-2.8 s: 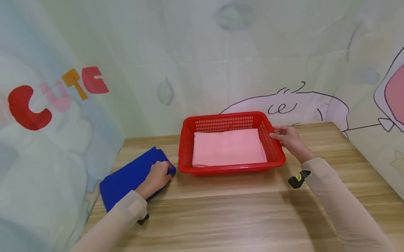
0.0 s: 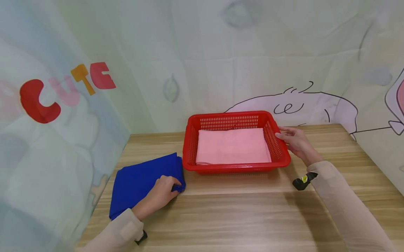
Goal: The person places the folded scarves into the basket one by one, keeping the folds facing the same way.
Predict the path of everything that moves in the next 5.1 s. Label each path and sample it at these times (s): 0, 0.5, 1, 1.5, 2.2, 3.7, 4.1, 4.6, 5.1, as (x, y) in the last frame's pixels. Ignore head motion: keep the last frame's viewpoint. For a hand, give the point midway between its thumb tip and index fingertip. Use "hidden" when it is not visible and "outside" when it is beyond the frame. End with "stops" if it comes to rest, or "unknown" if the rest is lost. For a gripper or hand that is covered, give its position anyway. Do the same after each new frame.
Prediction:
folded blue scarf: (145, 183) (146, 185) (148, 187) (150, 191) (153, 194) (161, 203) (165, 204) (167, 205) (171, 206)
left hand: (173, 188) (174, 191) (175, 195) (176, 202) (178, 210) (186, 224) (190, 226) (193, 226) (198, 228)

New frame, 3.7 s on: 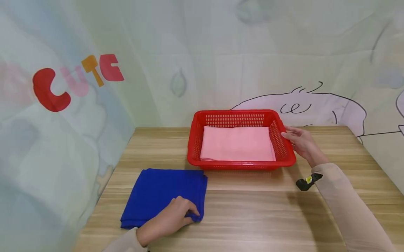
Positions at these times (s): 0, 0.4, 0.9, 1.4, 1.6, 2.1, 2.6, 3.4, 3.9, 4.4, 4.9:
folded blue scarf: (165, 196) (168, 197) (171, 198) (174, 199) (176, 200) (181, 201) (185, 203) (194, 202) (198, 203) (204, 204) (208, 205)
left hand: (189, 218) (193, 220) (196, 220) (200, 222) (203, 222) (207, 224) (213, 225) (221, 227) (226, 228) (232, 230) (236, 232)

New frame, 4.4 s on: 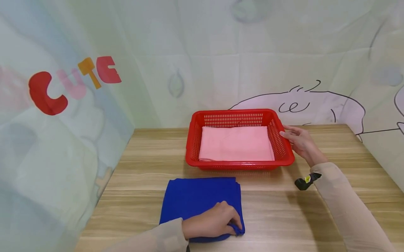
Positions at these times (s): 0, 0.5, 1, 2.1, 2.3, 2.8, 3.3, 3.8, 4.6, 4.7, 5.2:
folded blue scarf: (203, 204) (207, 205) (213, 206) (224, 207) (226, 207) (229, 207) (233, 208) (236, 208) (235, 210) (235, 211) (235, 213)
left hand: (231, 231) (235, 232) (242, 234) (254, 235) (255, 235) (259, 235) (264, 236) (267, 236) (269, 239) (269, 240) (267, 230)
right hand: (272, 128) (272, 128) (273, 128) (272, 128) (272, 128) (272, 128) (272, 128) (272, 128) (273, 128) (274, 128) (283, 135)

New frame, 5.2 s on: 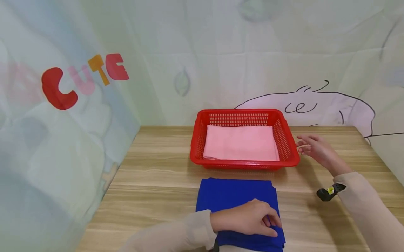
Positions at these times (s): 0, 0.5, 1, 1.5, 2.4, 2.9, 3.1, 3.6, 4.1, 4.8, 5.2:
left hand: (270, 229) (258, 210) (241, 198) (218, 187) (194, 184) (194, 189) (195, 189) (196, 191) (196, 191) (196, 192) (198, 193)
right hand: (289, 136) (294, 153) (292, 171) (281, 187) (268, 202) (266, 204) (265, 204) (264, 204) (264, 202) stops

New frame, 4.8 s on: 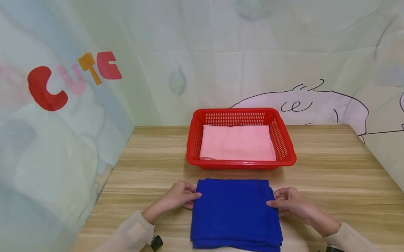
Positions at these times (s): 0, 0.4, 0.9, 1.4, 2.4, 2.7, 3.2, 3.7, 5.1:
folded blue scarf: (235, 213) (235, 212) (236, 212) (236, 211) (237, 209) (238, 209) (238, 208) (240, 202) (240, 172)
left hand: (193, 194) (195, 195) (195, 193) (194, 193) (192, 190) (192, 190) (192, 189) (192, 181) (191, 154)
right hand: (260, 200) (260, 201) (261, 200) (262, 199) (264, 197) (266, 197) (270, 196) (273, 190) (275, 160)

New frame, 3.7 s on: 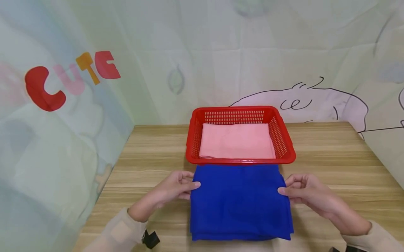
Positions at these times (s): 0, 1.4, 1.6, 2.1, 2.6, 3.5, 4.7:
folded blue scarf: (240, 201) (240, 171) (239, 167) (239, 154) (241, 144) (240, 132) (240, 133)
left hand: (191, 180) (190, 153) (190, 149) (192, 138) (194, 128) (196, 118) (200, 119)
right hand: (272, 188) (274, 159) (273, 154) (272, 141) (272, 131) (267, 119) (261, 121)

